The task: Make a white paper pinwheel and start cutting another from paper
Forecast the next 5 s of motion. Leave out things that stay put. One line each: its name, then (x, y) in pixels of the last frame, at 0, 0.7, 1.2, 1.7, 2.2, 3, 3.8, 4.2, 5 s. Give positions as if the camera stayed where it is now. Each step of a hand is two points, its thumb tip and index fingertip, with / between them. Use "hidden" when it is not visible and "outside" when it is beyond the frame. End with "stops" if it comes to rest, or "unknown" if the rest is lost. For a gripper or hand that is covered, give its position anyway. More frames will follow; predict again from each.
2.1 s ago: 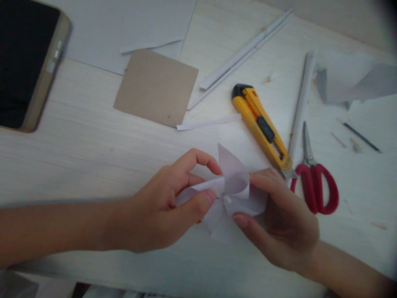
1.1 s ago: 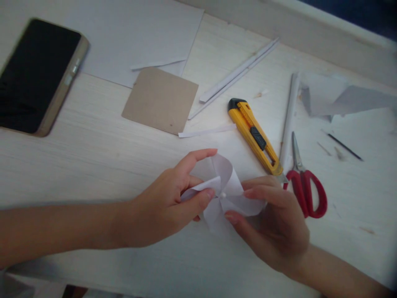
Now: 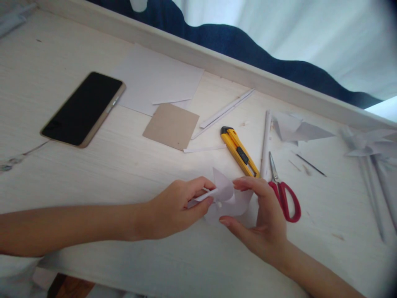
white paper pinwheel: (222, 197) (220, 195) (219, 196) (221, 193) (221, 192) (221, 192) (219, 191) (220, 195) (233, 204)
left hand: (213, 201)/(220, 200) (214, 194)/(221, 192) (216, 191)/(220, 188) (217, 193)/(220, 188) (216, 193)/(217, 188) (214, 195)/(216, 191) (215, 197)/(218, 198) (218, 206)/(219, 206) (230, 217)/(229, 212)
right hand: (223, 217)/(241, 183) (250, 225)/(251, 204) (241, 223)/(237, 222) (235, 205)/(234, 207) (233, 202)/(232, 203) (230, 199)/(232, 201) (228, 198)/(242, 182) (226, 204)/(231, 204) (234, 222)/(244, 221)

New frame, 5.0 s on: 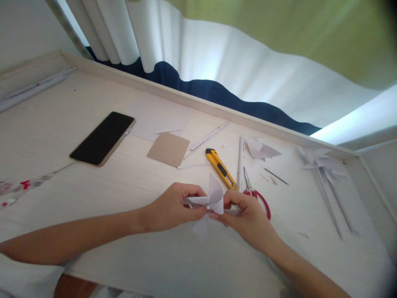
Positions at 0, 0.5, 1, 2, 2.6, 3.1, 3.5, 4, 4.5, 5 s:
white paper pinwheel: (211, 203) (217, 197) (230, 197) (221, 207) (223, 207) (222, 201) (226, 193) (219, 178) (213, 173) (211, 172)
rolled white paper stick: (241, 164) (241, 164) (237, 164) (253, 183) (250, 193) (240, 191) (275, 197) (250, 196) (257, 211) (237, 226)
left hand: (208, 211)/(209, 210) (205, 199)/(208, 201) (209, 194)/(237, 190) (212, 201)/(226, 193) (211, 209)/(226, 196) (213, 211)/(226, 193) (208, 196)/(219, 170) (215, 177)/(211, 176) (212, 172)/(211, 172) (210, 173)/(210, 170)
right hand: (211, 215)/(219, 215) (240, 186)/(236, 179) (242, 143)/(243, 146) (248, 174)/(241, 167) (249, 194)/(234, 184) (252, 197)/(235, 184) (254, 197)/(237, 183) (250, 202)/(234, 181) (220, 191)/(214, 169) (213, 179)/(212, 175)

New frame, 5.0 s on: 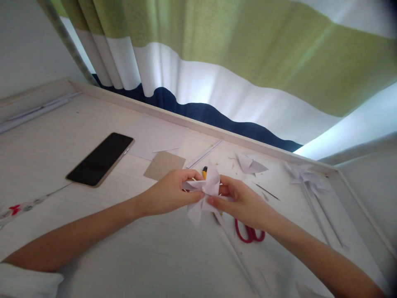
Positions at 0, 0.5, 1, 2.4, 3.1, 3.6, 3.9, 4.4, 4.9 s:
white paper pinwheel: (207, 192) (206, 193) (208, 192) (210, 177) (209, 180) (209, 181) stops
rolled white paper stick: (233, 247) (228, 246) (222, 247) (217, 239) (203, 238) (202, 238) (199, 239) stops
left hand: (206, 194)/(206, 190) (204, 196)/(204, 192) (203, 197)/(204, 186) (214, 182)/(213, 182) (211, 182)/(212, 179) (210, 183)/(211, 182) (212, 184)/(213, 182) (211, 187)/(211, 185) (211, 188)/(211, 185)
right hand: (208, 199)/(208, 195) (207, 202)/(206, 197) (206, 202)/(201, 197) (212, 185)/(219, 174) (224, 183)/(217, 173) (220, 183)/(217, 176) (220, 184)/(218, 180) (222, 187)/(219, 184) (222, 198)/(219, 195)

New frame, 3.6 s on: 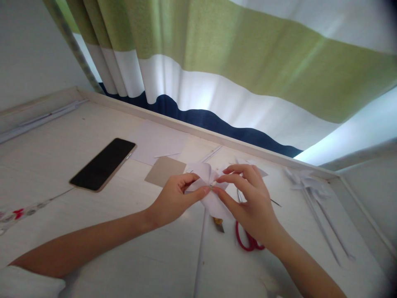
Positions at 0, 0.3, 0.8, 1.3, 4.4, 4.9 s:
right hand: (220, 189)/(217, 181) (220, 189)/(218, 185) (222, 192)/(219, 189) (222, 204)/(219, 200) unknown

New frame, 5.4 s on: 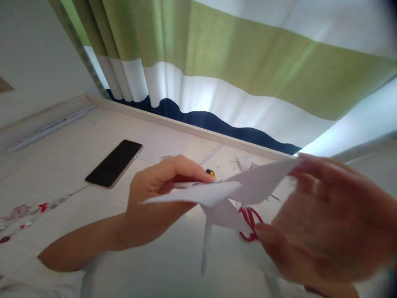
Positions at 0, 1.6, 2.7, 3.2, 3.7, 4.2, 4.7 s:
white paper pinwheel: (220, 194) (301, 170) (295, 169) (301, 169) (312, 171) (301, 170) (296, 172)
rolled white paper stick: (207, 240) (308, 235) (302, 200) (308, 197) (314, 200) (304, 207) (304, 208)
left hand: (208, 191)/(212, 183) (294, 170)/(288, 171) (288, 165)/(282, 162) unknown
right hand: (257, 242)/(312, 206) (307, 222)/(288, 215) (308, 207)/(304, 203) (307, 205)/(310, 202) (312, 201)/(314, 198) (305, 198)/(305, 195) (304, 203)/(304, 200)

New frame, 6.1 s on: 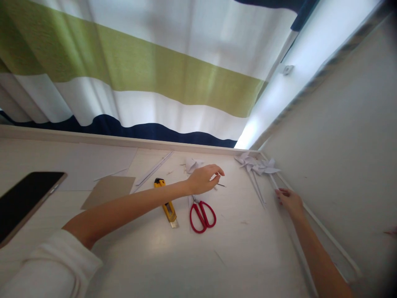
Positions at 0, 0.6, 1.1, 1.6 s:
white paper pinwheel: (270, 169) (256, 166) (254, 167) hidden
rolled white paper stick: (277, 190) (263, 179) (259, 182) hidden
left hand: (218, 177)/(224, 177) (205, 175)/(212, 175) (173, 207)/(183, 208) (158, 220)/(169, 220)
right hand: (277, 190)/(279, 188) (262, 179)/(265, 176) (257, 181)/(260, 178) unknown

